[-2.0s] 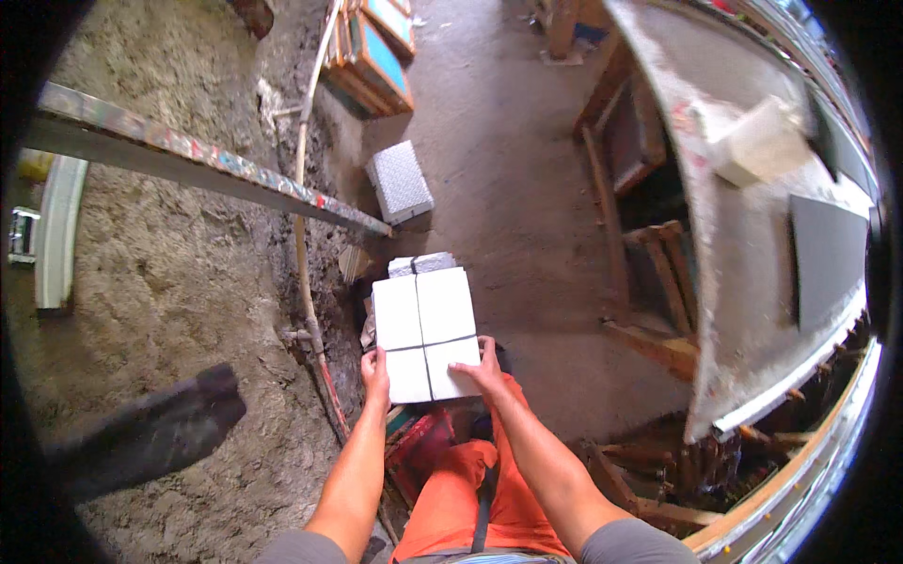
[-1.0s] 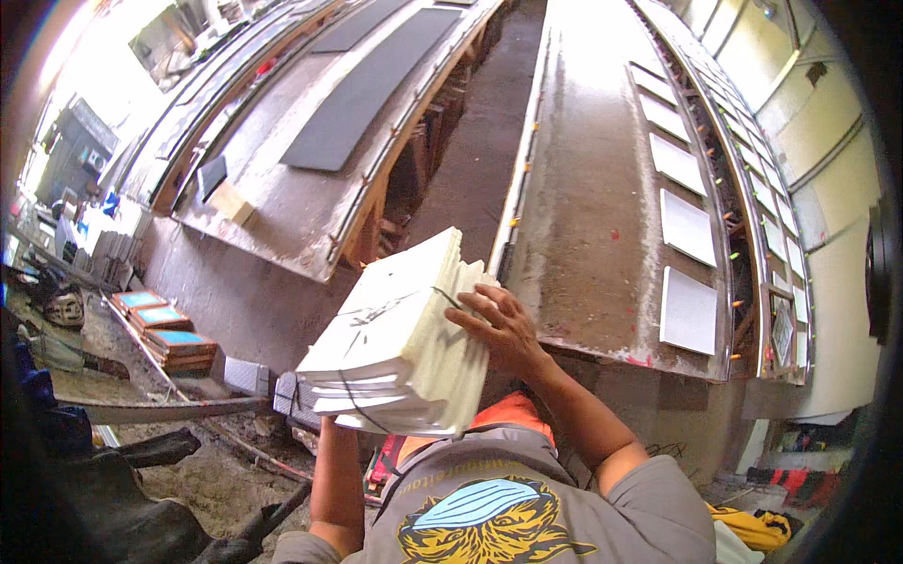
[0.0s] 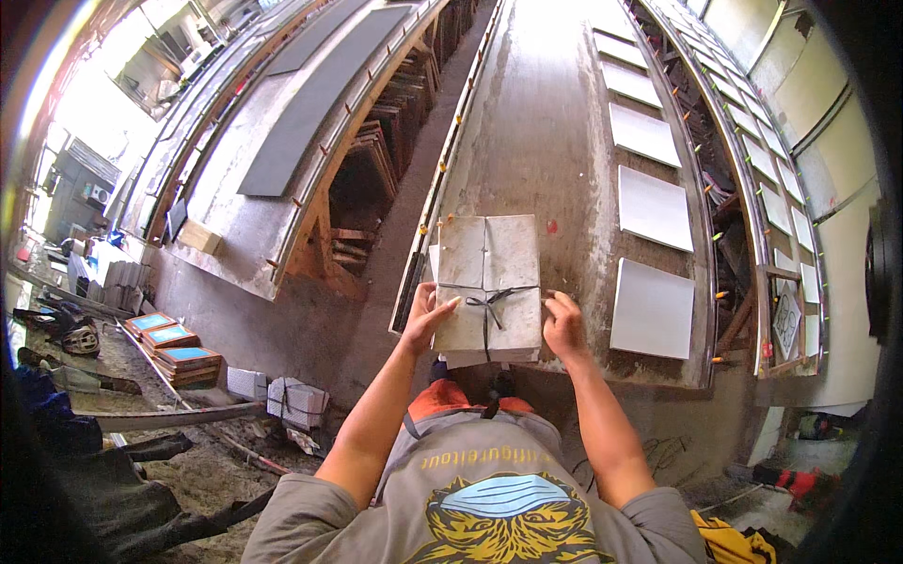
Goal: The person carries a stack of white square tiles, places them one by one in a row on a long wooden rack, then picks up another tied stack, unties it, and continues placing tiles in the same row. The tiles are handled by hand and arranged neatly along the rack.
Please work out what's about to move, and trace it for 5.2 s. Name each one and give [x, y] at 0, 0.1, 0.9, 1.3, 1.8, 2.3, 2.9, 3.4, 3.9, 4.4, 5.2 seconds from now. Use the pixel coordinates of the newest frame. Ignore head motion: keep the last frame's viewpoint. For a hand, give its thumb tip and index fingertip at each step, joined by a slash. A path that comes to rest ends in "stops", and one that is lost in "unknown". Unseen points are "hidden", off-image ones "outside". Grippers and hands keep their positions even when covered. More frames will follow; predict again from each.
stack of white tiles: [487, 293] [487, 295] [487, 292] [486, 291] [485, 291] [486, 293] [485, 291] [488, 288] [489, 289] [483, 295] [467, 290]
stained cover tile: [488, 283] [488, 284] [491, 276] [491, 274] [490, 274] [489, 281] [490, 276] [491, 278] [490, 282] [485, 288] [461, 272]
black tie string: [487, 300] [488, 302] [494, 300] [495, 302] [495, 301] [490, 290] [485, 280] [489, 276] [489, 271] [489, 283] [462, 266]
left hand: [455, 301]/[445, 287] [459, 304]/[441, 277] [490, 345]/[481, 285] [494, 342]/[480, 284] [498, 343]/[483, 285] [497, 339]/[479, 281] [482, 308]/[473, 277] [499, 283]/[484, 291] [479, 258]/[478, 270] [445, 335]/[431, 329] [428, 331]/[410, 332]
right hand: [547, 312]/[543, 295] [532, 309]/[529, 297] [500, 316]/[503, 312] [500, 312]/[507, 312] [505, 307]/[510, 302] [529, 314]/[532, 326] [496, 310]/[504, 296] [485, 356]/[496, 342] [527, 389]/[533, 380] [548, 349]/[550, 344] [523, 356]/[522, 355]

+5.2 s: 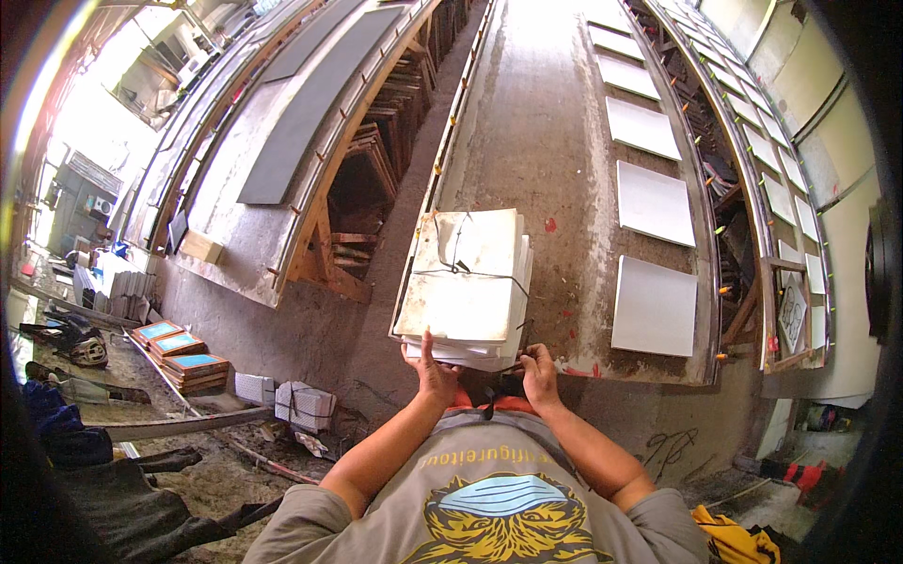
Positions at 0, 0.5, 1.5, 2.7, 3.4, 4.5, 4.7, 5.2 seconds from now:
stack of white tiles: [466, 292] [446, 291] [461, 304] [461, 294] [468, 287] [459, 300] [453, 306] [446, 305]
stained cover tile: [459, 275] [434, 272] [465, 292] [453, 272] [471, 262] [520, 239] [509, 241] [528, 210]
black tie string: [460, 268] [429, 261] [473, 283] [605, 301] [526, 249] [568, 301] [561, 301] [554, 298]
left hand: [427, 335]/[410, 335] [389, 323]/[420, 314] [425, 343]/[395, 333] [437, 346]/[410, 330] [440, 328]/[405, 326] [441, 319]/[412, 331] [441, 320]/[411, 331] [409, 343]/[386, 339]
right hand: [524, 356]/[523, 356] [572, 325]/[575, 319] [470, 301]/[486, 285] [686, 273]/[672, 303] [516, 287]/[522, 295] [563, 246]/[551, 251] [553, 249]/[549, 253] [568, 239]/[561, 239]

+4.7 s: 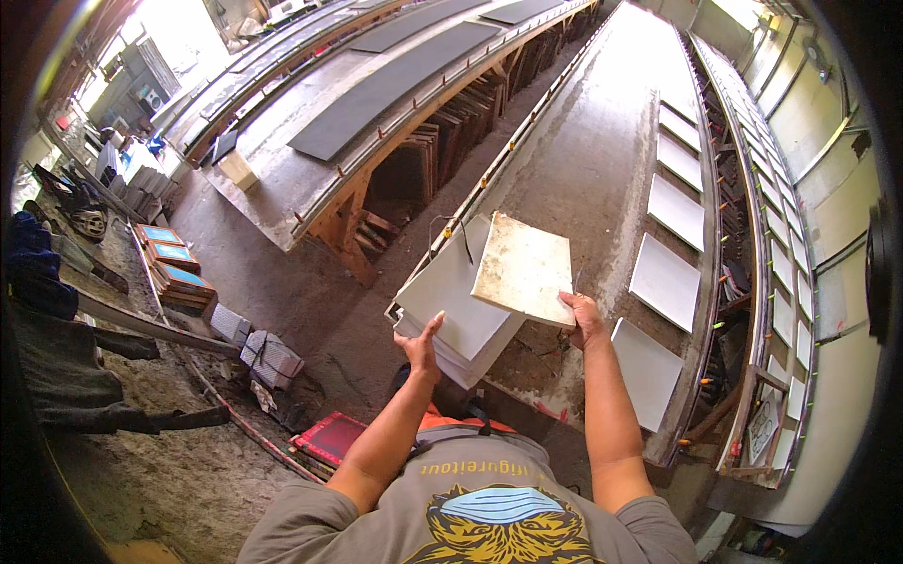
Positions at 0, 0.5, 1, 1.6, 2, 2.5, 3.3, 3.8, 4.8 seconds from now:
stack of white tiles: [454, 310] [449, 306] [326, 342] [256, 375] [238, 359] [243, 348] [242, 339] [215, 318] [217, 263]
stained cover tile: [526, 271] [554, 248] [342, 129] [179, 261] [205, 269] [227, 314] [210, 322] [182, 304] hidden
black tie string: [553, 343] [549, 337] [448, 237] [239, 297] [226, 251] [238, 297] [242, 293] [242, 293] hidden
left hand: [440, 317]/[406, 319] [403, 328]/[381, 318] [286, 393]/[304, 373] [248, 423]/[252, 407] [230, 400]/[238, 391] [231, 381]/[239, 380] [230, 367]/[236, 366] [213, 354]/[221, 352] [184, 292]/[205, 274]
right hand: [563, 291]/[558, 294] [581, 285]/[574, 284] [404, 166]/[411, 140] [197, 260]/[199, 255] [218, 267]/[222, 266] [233, 310]/[239, 307] [210, 318]/[217, 320] [198, 286]/[208, 299] [254, 228]/[252, 237]

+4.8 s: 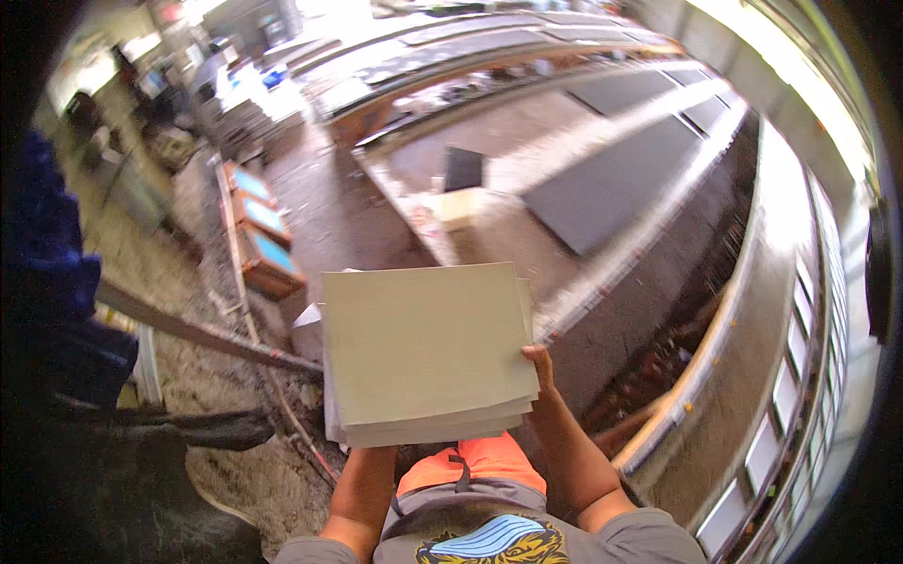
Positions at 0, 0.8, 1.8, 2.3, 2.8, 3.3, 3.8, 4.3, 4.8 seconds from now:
stack of white tiles: [427, 355] [714, 486] [728, 551] [731, 549] [735, 553] [737, 555] stops
left hand: [347, 368]/[384, 347] [668, 494]/[684, 470] [733, 545]/[731, 527] [740, 537]/[737, 528] [745, 540]/[742, 533] unknown
right hand: [525, 347]/[496, 342] [710, 530]/[708, 511] unknown

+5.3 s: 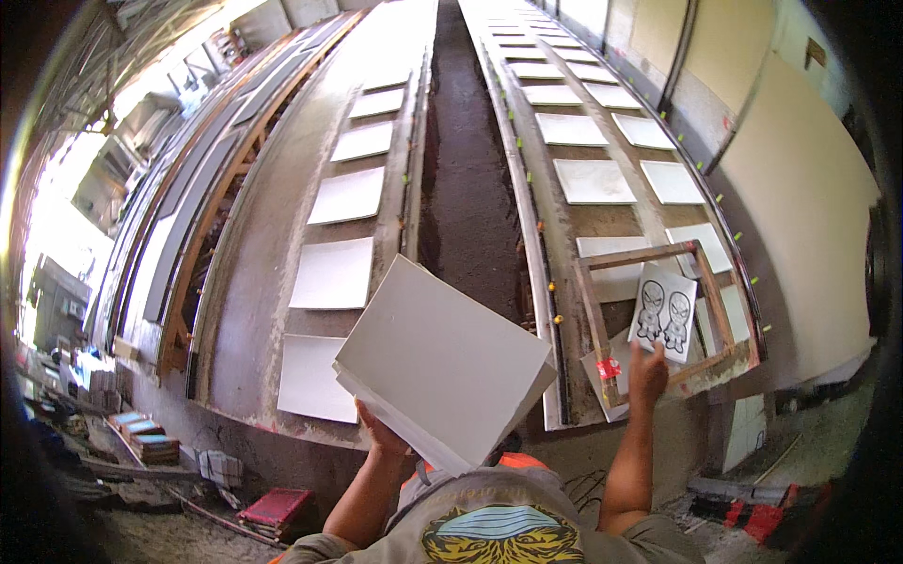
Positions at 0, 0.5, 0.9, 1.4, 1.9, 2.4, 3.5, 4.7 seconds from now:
stack of white tiles: [443, 365] [355, 359] [322, 366] [314, 338] [299, 338] [299, 303] [315, 210] [348, 149]
white square tile: hidden hidden hidden hidden hidden hidden [318, 220] [348, 130]
left hand: [356, 401]/[386, 372] [294, 403]/[315, 375] [270, 405]/[288, 382] [295, 375]/[295, 392] [289, 395]/[302, 371] [290, 348]/[296, 328] [331, 222]/[314, 240] [358, 159]/[360, 161]
right hand: [636, 340]/[654, 345] [372, 314]/[366, 293] [345, 346]/[332, 329] [335, 313]/[324, 305] [312, 307]/[305, 298] [307, 269]/[309, 268] [337, 185]/[344, 173] [365, 102]/[360, 106]

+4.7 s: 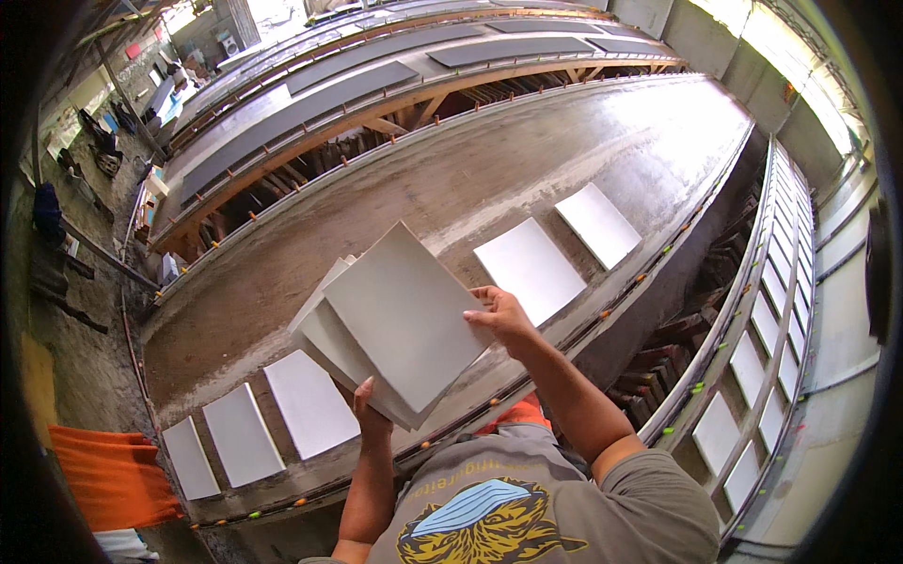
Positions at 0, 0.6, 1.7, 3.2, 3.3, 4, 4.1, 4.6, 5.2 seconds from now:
stack of white tiles: [384, 336] [472, 299] [562, 251] [634, 200] [635, 200] [619, 204] [620, 207] [629, 205] [662, 179]
white square tile: [408, 314] [545, 218] [622, 197] [633, 178] stops
white square tile: hidden [480, 299] [571, 248] [639, 198] [640, 197] [650, 176] [648, 182] [650, 184] [678, 150]
left hand: [362, 383]/[377, 369] [458, 344]/[471, 336] [560, 285]/[563, 279] [623, 231]/[625, 228] [623, 230]/[625, 226] [627, 234]/[631, 229] [629, 238]/[630, 229] [641, 234]/[638, 225] [661, 214]/[656, 210]
right hand: [462, 314]/[466, 295] [607, 228]/[600, 219] [656, 202]/[654, 195] [666, 195]/[660, 193] [667, 194]/[661, 193] [669, 178]/[665, 177] [667, 184]/[662, 183] [665, 191]/[665, 183] [689, 171]/[681, 168]

